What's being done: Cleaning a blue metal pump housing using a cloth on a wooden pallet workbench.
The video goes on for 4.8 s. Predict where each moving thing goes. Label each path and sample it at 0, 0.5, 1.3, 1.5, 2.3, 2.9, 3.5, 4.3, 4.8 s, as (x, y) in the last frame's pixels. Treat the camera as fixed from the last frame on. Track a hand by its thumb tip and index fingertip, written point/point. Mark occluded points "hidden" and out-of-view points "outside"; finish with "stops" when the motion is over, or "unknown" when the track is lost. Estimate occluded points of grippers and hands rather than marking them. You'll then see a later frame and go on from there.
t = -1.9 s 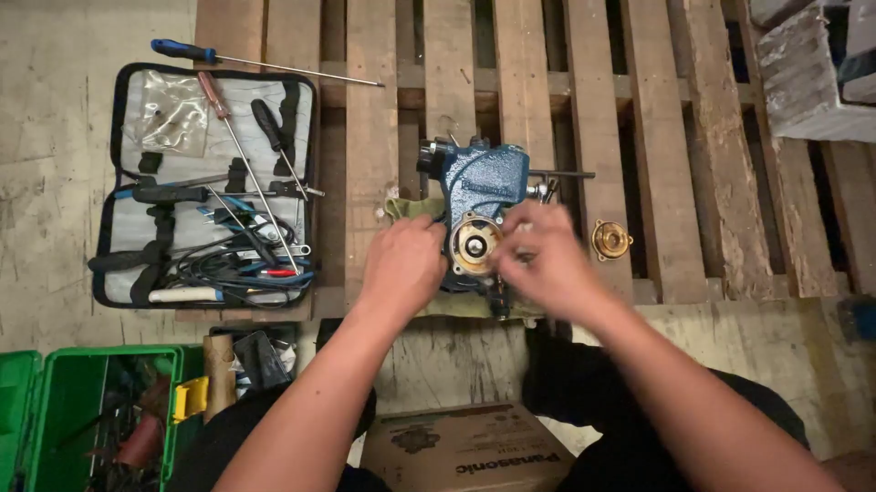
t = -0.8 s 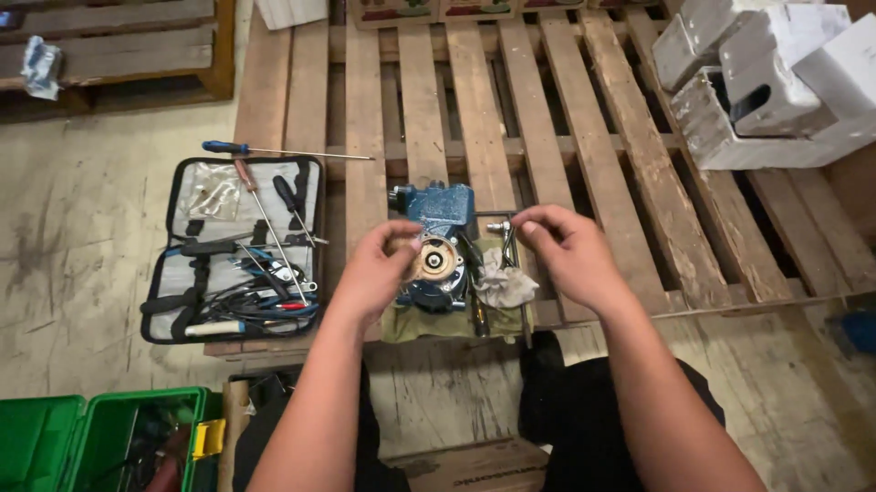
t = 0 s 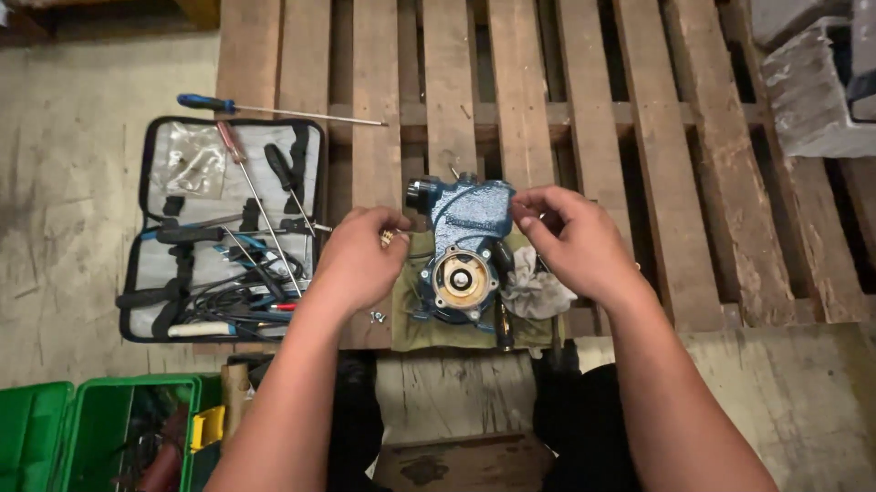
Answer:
crumpled white rag: (534, 290) (534, 290) (534, 290) (534, 290) (521, 235) (455, 268) (449, 284) (457, 283) (487, 257)
blue metal pump housing: (463, 246) (463, 246) (463, 246) (463, 246) (458, 219) (454, 218) (458, 218) (461, 220) (471, 221)
left hand: (401, 239)/(406, 229) (432, 246)/(421, 247) (430, 259)/(422, 249) (429, 257)/(418, 247) (445, 252)/(444, 236) (431, 300)/(452, 214) (434, 298)/(455, 218) (435, 298)/(455, 222) (433, 283)/(469, 222)
right hand: (525, 226)/(515, 203) (508, 242)/(488, 217) (512, 243)/(493, 224) (576, 215)/(560, 214) (527, 245)/(546, 246) (459, 300)/(453, 290) (454, 306)/(438, 284) (467, 313)/(448, 287) (499, 276)/(488, 272)

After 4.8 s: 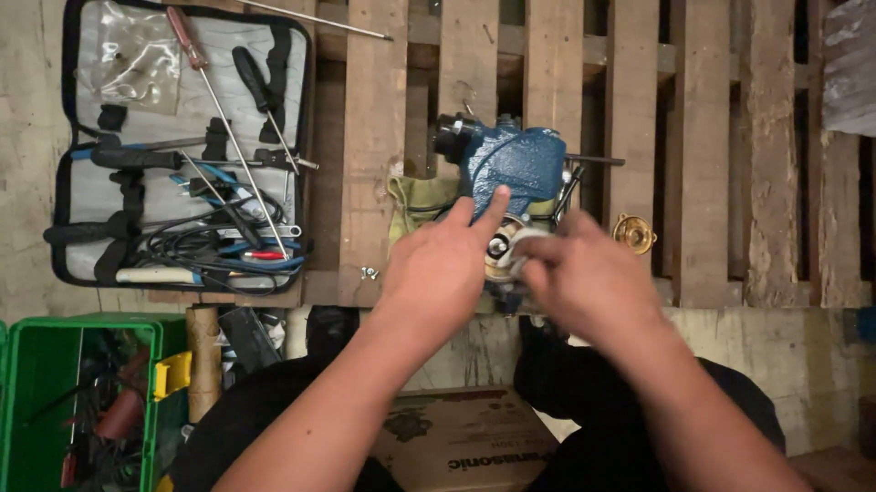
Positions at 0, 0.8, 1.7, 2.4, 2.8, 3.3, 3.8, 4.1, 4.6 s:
crumpled white rag: (524, 246) (521, 233) (575, 209) (605, 239) stops
small pale abrasive sheet: hidden hidden hidden (548, 188) (466, 230) (488, 196) (475, 212) (475, 213) (497, 212)
left hand: (455, 267)/(501, 198) (449, 267)/(501, 201) (474, 293)/(504, 185) (477, 298)/(486, 155) (479, 296)/(482, 149) (478, 288)/(487, 152) (489, 288)/(488, 150) (477, 284)/(492, 152) (490, 288)/(489, 147)
right hand: (527, 262)/(513, 254) (524, 279)/(519, 273) (616, 214)/(599, 207) (537, 210)/(544, 163) (486, 239)/(471, 224) (488, 246)/(491, 199) (474, 255)/(468, 221) (483, 235)/(474, 220) (520, 221)/(505, 219)

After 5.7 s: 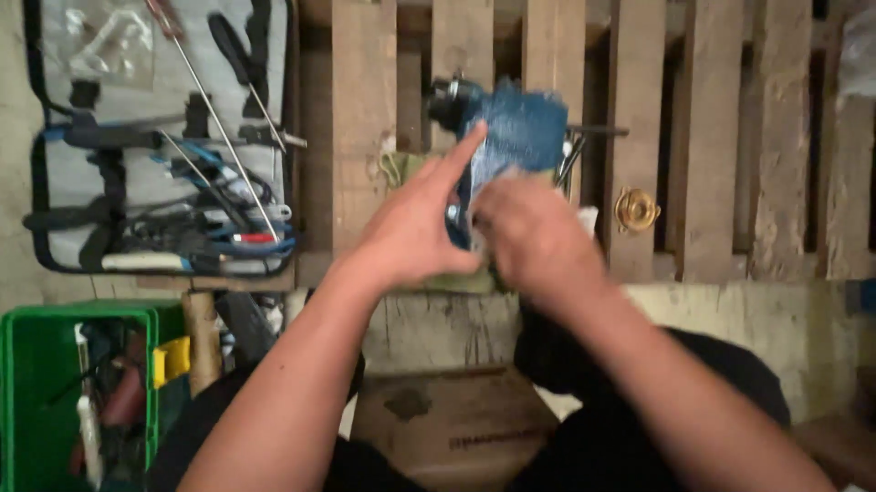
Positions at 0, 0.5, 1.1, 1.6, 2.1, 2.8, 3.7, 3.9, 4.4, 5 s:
small pale abrasive sheet: (504, 179) (466, 217) (481, 194) (452, 221) (480, 199) (524, 163) (455, 213) (459, 214) (467, 216) (459, 249)
left hand: (473, 263)/(486, 121) (478, 271)/(483, 128) (481, 272)/(481, 129) (481, 277)/(485, 130) (478, 273)/(481, 127) (479, 272)/(483, 128) (476, 280)/(486, 126) (478, 271)/(482, 127) (477, 277)/(484, 127) (471, 273)/(483, 126)
right hand: (497, 207)/(471, 212) (481, 217)/(468, 204) (493, 206)/(475, 191) (457, 247)/(443, 230) (496, 210)/(481, 189) (530, 175)/(524, 165) (465, 234)/(455, 221) (489, 214)/(474, 195) (479, 232)/(473, 220) (471, 269)/(466, 265)

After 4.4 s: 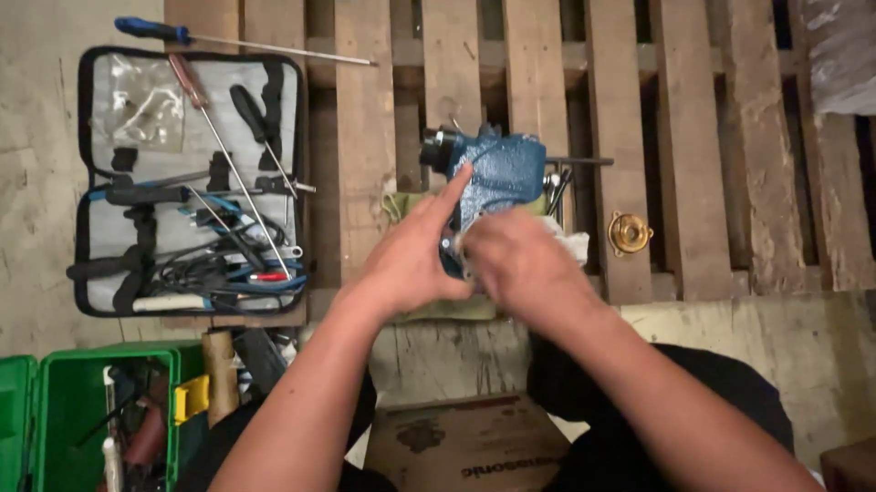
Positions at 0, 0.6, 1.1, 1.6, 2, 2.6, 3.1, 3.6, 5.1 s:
small pale abrasive sheet: (461, 245) (455, 275) (454, 238) (457, 273) (475, 239) (460, 274) (468, 243) (460, 251) (463, 255)
left hand: (470, 301)/(468, 165) (465, 297)/(467, 164) (457, 271)/(460, 167) (462, 277)/(464, 170) (469, 262)/(467, 166) (462, 279)/(465, 171) (470, 264)/(470, 164) (465, 262)/(466, 163) (470, 269)/(471, 166)
right hand: (473, 259)/(467, 248) (466, 294)/(462, 290) (455, 261)/(450, 249) (466, 296)/(459, 284) (465, 271)/(463, 261) (465, 296)/(458, 286) (464, 270)/(459, 262) (463, 278)/(457, 267) (466, 281)/(460, 274)

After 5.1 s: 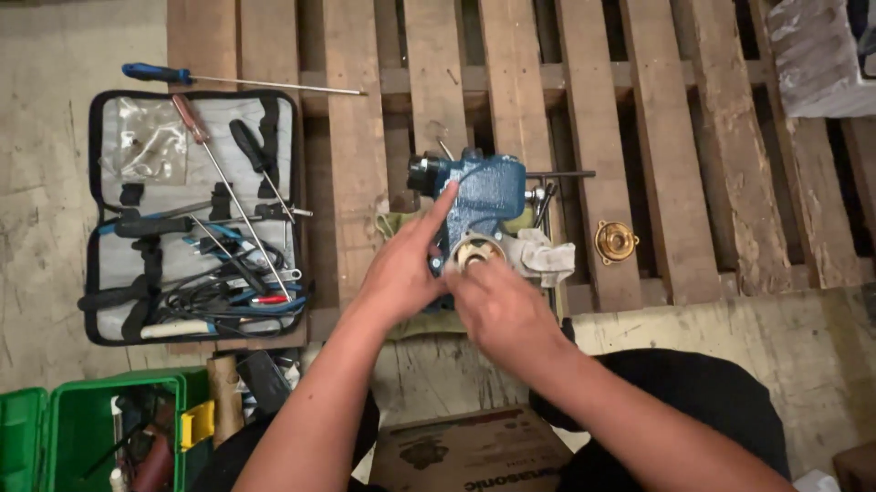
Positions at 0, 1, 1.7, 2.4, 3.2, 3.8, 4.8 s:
small pale abrasive sheet: (453, 268) (507, 223) (476, 227) (494, 239) (506, 242) (621, 252) (483, 236)
blue metal pump housing: (479, 217) (479, 221) (478, 220) (480, 223) (472, 227) (505, 244) (479, 233)
left hand: (459, 281)/(455, 183) (444, 285)/(454, 183) (445, 287)/(454, 183) (443, 289)/(456, 185) (437, 289)/(442, 191) (497, 331)/(468, 258) (502, 330)/(447, 199)
right hand: (456, 292)/(451, 286) (517, 236)/(506, 230) (482, 241)/(473, 231) (502, 253)/(490, 243) (514, 253)/(505, 248) (620, 267)/(632, 275) (484, 256)/(506, 256)

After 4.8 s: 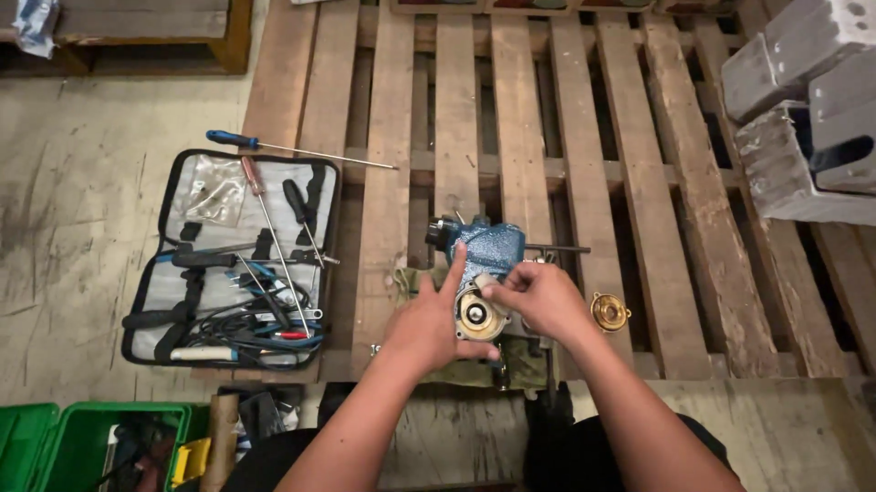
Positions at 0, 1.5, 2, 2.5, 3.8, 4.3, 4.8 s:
small pale abrasive sheet: (486, 283) (492, 273) (493, 272) (487, 271) (487, 269) (508, 292) (500, 271)
right hand: (486, 300)/(504, 302) (482, 274)/(500, 288) (484, 278)/(502, 286) (477, 275)/(500, 285) (471, 278)/(489, 283) (485, 277)/(502, 290) (482, 271)/(495, 284)

